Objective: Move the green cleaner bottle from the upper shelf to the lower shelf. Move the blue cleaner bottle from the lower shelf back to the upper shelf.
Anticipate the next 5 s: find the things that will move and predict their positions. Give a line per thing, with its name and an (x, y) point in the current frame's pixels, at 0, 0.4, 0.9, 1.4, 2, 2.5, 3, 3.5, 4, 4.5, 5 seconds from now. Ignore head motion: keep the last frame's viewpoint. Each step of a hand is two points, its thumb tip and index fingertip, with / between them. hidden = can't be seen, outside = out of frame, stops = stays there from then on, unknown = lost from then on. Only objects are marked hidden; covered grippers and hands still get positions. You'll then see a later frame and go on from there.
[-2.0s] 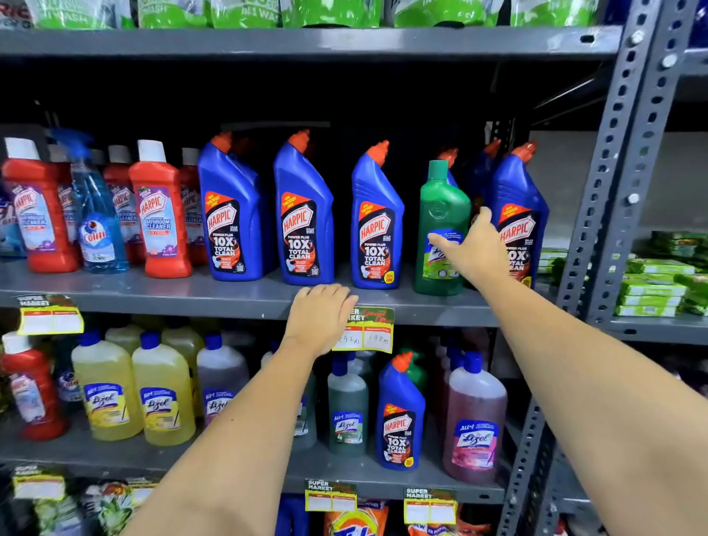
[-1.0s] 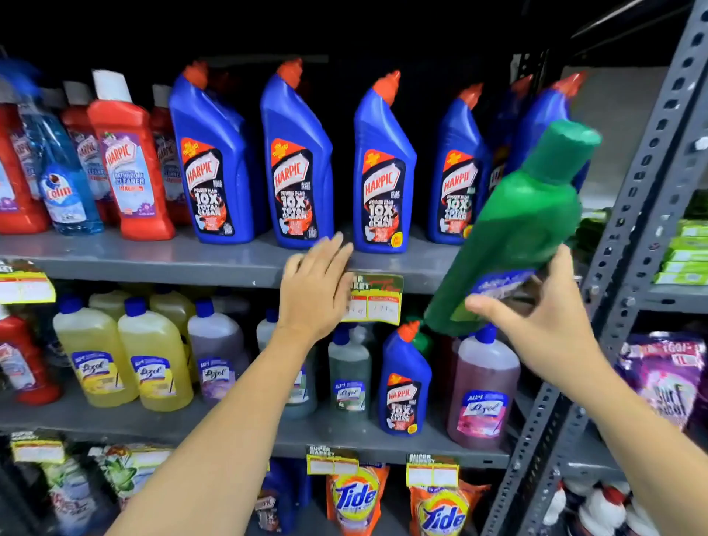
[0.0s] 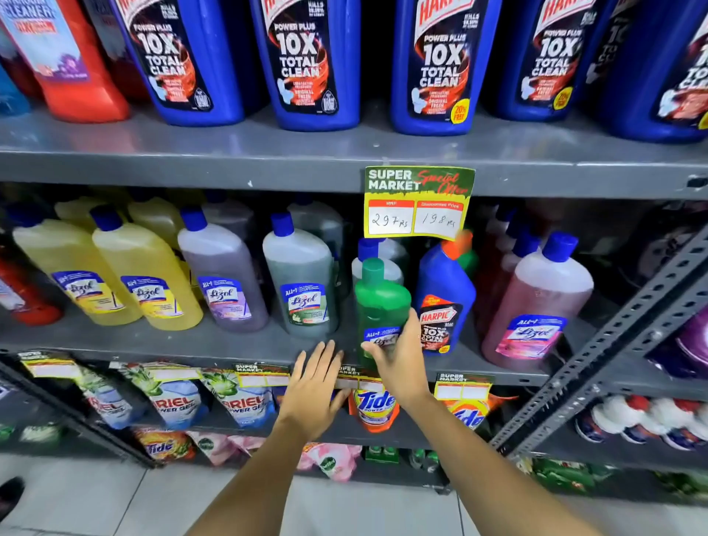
blue Harpic cleaner bottle: (444, 298) (444, 298) (444, 292) (483, 327) outside outside outside outside outside outside (586, 25)
left hand: (344, 390)/(336, 355) (347, 387)/(338, 352) (351, 386)/(338, 354) (349, 326)/(347, 287) (359, 157)/(359, 147) (359, 158)/(357, 143) (359, 155)/(355, 146) (359, 157)/(355, 145) (360, 155)/(355, 145) (361, 155)/(356, 141) (349, 289)/(335, 241)
right hand: (363, 342)/(393, 308) (415, 350)/(446, 333) (408, 313)/(477, 288) (428, 352)/(508, 317) (593, 204)/outside (561, 20)/outside (527, 101)/outside (506, 103)/(650, 14) (508, 103)/(630, 25) (509, 105)/(632, 32) (504, 229)/(533, 198)

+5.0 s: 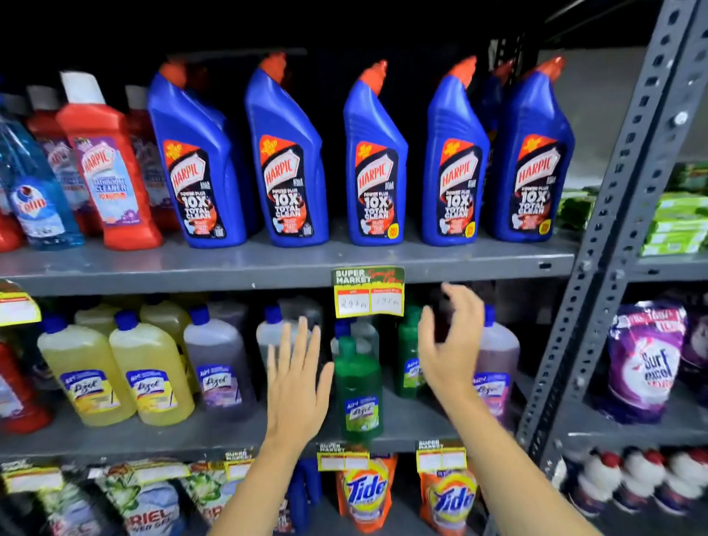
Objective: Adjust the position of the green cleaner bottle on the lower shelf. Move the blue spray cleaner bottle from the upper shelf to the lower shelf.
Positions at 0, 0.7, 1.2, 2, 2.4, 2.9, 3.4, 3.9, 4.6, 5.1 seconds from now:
green Lizol cleaner bottle: (357, 393) (355, 389) (383, 384) (421, 379) (421, 377) (421, 377) (414, 374) (414, 374) hidden hidden
left hand: (327, 363)/(315, 326) (332, 468)/(324, 429) (331, 471)/(324, 431) (332, 467)/(325, 430) (332, 468)/(325, 430) (330, 467)/(325, 430) (303, 418)/(295, 381) (116, 325)/(99, 285) outside outside
right hand: (430, 308)/(444, 287) (332, 419)/(380, 382) (362, 416)/(402, 382) (393, 403)/(437, 380) (392, 405)/(434, 379) (393, 405)/(437, 377) (353, 389)/(353, 377) (178, 265)/(171, 244) (17, 210)/(20, 196) (5, 185)/(66, 152)

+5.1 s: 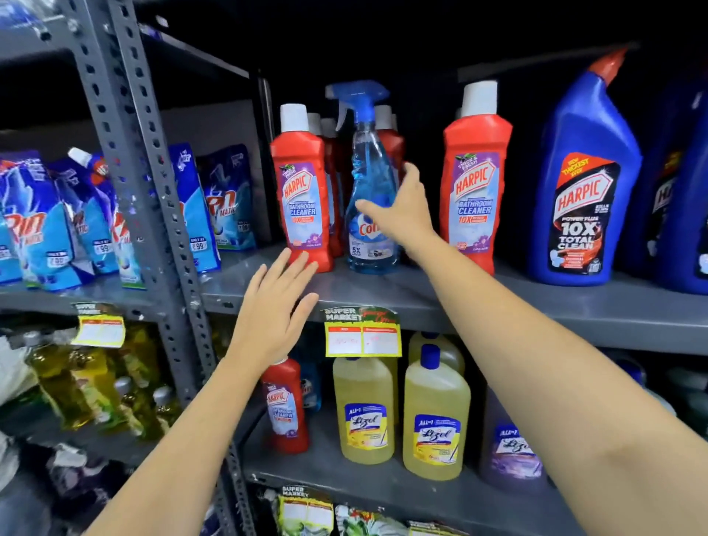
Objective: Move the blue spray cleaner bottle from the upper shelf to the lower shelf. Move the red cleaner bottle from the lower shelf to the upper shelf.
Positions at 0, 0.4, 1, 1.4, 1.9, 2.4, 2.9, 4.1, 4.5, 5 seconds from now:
blue Colin spray bottle: (373, 188) (368, 189) (345, 192) (333, 405) (351, 424) (349, 420) (350, 416) (312, 423) stops
red Harpic bathroom cleaner bottle: (284, 402) (284, 402) (284, 402) (284, 402) (284, 402) (284, 402) (284, 402) (279, 400) (247, 314) (354, 165)
left hand: (313, 289)/(313, 260) (308, 297)/(308, 289) (301, 309)/(301, 287) (292, 430)/(298, 406) (313, 495)/(316, 455) (315, 500)/(315, 455) (314, 501)/(314, 457) (298, 514)/(303, 468) (298, 452)/(308, 410) (302, 323)/(300, 283)
right hand: (360, 203)/(405, 167) (347, 215)/(373, 202) (327, 228)/(352, 211) (317, 458)/(343, 418) (344, 455)/(364, 429) (322, 465)/(378, 431) (328, 465)/(383, 432) (278, 417)/(295, 393) (248, 344)/(260, 306) (351, 201)/(366, 170)

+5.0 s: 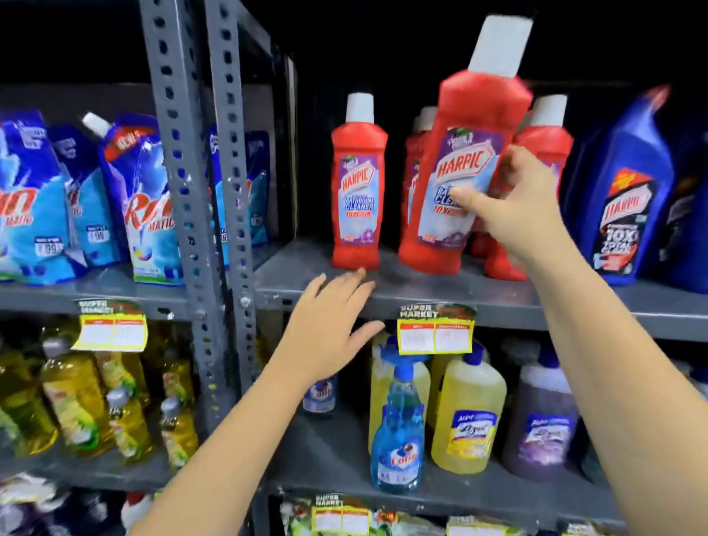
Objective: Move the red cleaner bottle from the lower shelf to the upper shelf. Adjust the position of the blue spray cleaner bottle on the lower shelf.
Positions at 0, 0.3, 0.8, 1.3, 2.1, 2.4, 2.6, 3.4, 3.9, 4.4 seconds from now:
blue Colin spray bottle: (399, 429) (399, 429) (399, 429) (399, 429) (399, 429) (399, 429) (399, 429) (395, 416) (348, 408) (322, 389)
red Harpic bathroom cleaner bottle: (465, 160) (436, 192) (436, 190) (431, 187) (431, 188) (427, 209) stops
left hand: (378, 319)/(367, 278) (375, 312)/(367, 285) (374, 313)/(367, 285) (375, 312)/(368, 283) (375, 312)/(367, 283) (360, 322)/(355, 285) (347, 426)/(348, 388) (333, 510)/(329, 464) (331, 508)/(322, 463) (323, 509)/(319, 464)
right hand: (451, 196)/(474, 166) (430, 211)/(445, 189) (396, 256)/(466, 204) (401, 247)/(445, 211) (403, 247)/(445, 208) (500, 231)/(538, 211) (464, 372)/(470, 363) (389, 440)/(411, 407) (341, 430)/(366, 399) (317, 412)/(342, 380)

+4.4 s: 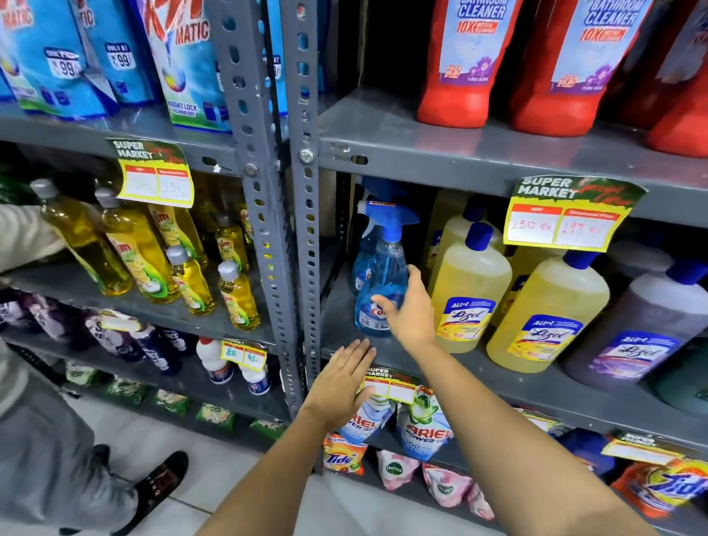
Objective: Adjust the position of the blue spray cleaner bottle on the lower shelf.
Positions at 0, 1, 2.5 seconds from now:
blue Colin spray bottle: (383, 274) (373, 272) (368, 270)
right hand: (374, 296)/(403, 267) (369, 295)/(388, 272) (362, 296)/(376, 267)

